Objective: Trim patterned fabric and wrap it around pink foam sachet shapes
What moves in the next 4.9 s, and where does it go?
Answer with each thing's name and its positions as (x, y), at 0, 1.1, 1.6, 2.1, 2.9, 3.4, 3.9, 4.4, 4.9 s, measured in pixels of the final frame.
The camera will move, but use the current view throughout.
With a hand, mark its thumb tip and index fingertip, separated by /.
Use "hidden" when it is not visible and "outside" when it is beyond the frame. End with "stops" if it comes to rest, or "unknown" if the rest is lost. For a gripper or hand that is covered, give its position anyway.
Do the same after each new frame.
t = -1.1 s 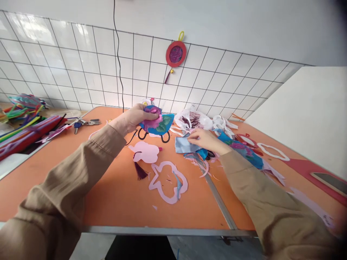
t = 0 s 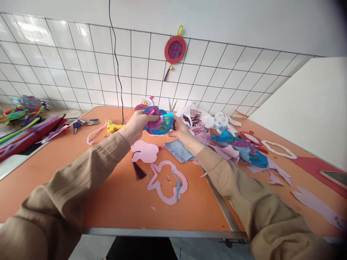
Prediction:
blue and magenta floral fabric piece: (158, 121) (161, 122) (155, 116) (153, 117) (151, 118) (150, 117) stops
black-handled scissors: hidden (183, 113) (175, 122) (171, 126) (170, 128) (170, 128) (169, 127) (169, 126) (170, 124)

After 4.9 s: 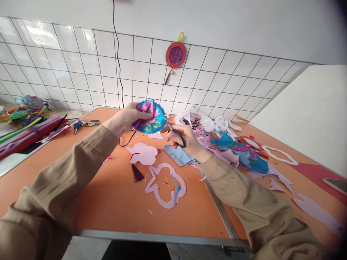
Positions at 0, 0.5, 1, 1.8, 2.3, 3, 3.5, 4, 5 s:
left hand: (155, 117)/(152, 112) (153, 111)/(151, 111) (153, 110)/(150, 110) (157, 118)/(154, 117) (156, 116)/(153, 116) (150, 109)/(150, 109) (151, 108)/(148, 108) (155, 112)/(152, 112) (159, 115)/(152, 113)

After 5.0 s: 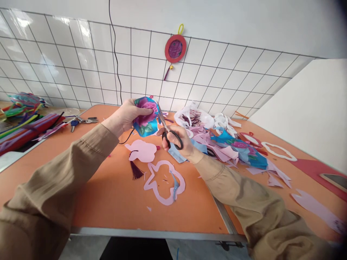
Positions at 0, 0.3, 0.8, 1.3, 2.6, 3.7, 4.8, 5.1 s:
blue and magenta floral fabric piece: (146, 117) (147, 118) (146, 118) (145, 117) (142, 121) (141, 121) (141, 125) (141, 125)
left hand: (158, 111)/(151, 110) (157, 112)/(152, 110) (156, 112)/(151, 109) (157, 111)/(151, 109) (153, 114)/(149, 112) (155, 116)/(151, 115) (153, 118)/(151, 119) (153, 118)/(151, 119)

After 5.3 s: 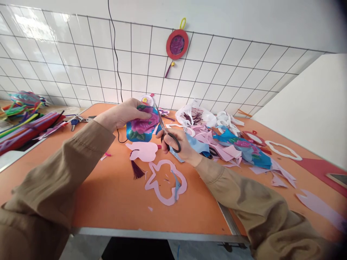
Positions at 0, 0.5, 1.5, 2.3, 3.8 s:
blue and magenta floral fabric piece: (142, 123) (139, 122) (138, 124) (137, 123) (134, 107)
black-handled scissors: (163, 129) (164, 131) (163, 131) (163, 132) (180, 142)
left hand: (155, 117)/(152, 118) (148, 114)/(148, 114) (150, 112)/(147, 116) (149, 112)/(145, 116) (138, 93)/(137, 99)
right hand: (163, 135)/(159, 139) (158, 138)/(159, 140) (163, 138)/(159, 141) (159, 138)/(158, 142) (173, 145)/(180, 145)

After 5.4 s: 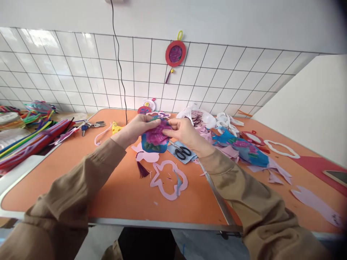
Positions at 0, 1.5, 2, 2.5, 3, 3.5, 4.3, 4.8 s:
blue and magenta floral fabric piece: (156, 134) (166, 139) (160, 143) (153, 146) (153, 147) (152, 147) (149, 146) (150, 146)
pink foam sachet shape with tassel: (147, 153) (152, 159) (149, 154) (150, 142) (152, 146) (152, 147) (149, 146) (149, 146)
left hand: (164, 120)/(158, 128) (146, 154)/(146, 146) (150, 146)/(143, 145) (151, 143)/(150, 140) (146, 127)/(147, 142) (156, 140)/(150, 144) (151, 137)/(147, 142) (150, 136)/(146, 143)
right hand: (158, 130)/(160, 128) (162, 126)/(179, 129) (159, 134)/(170, 138) (156, 135)/(159, 139) (153, 136)/(159, 138) (153, 138)/(153, 130) (151, 142)/(161, 141) (154, 139)/(163, 143)

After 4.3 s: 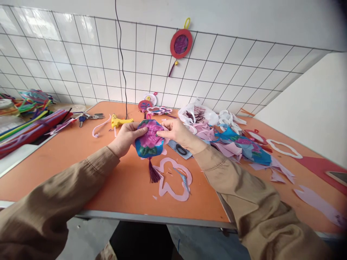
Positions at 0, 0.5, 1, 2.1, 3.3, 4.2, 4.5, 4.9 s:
blue and magenta floral fabric piece: (150, 139) (150, 139) (151, 139) (173, 135) (153, 138) (153, 137) (152, 138) (153, 141)
right hand: (152, 134)/(162, 134) (155, 131)/(164, 136) (157, 132)/(158, 134) (173, 122)/(170, 123) (162, 134)/(157, 127) (160, 133)/(158, 134) (159, 131)/(156, 129) (153, 131)/(148, 126)

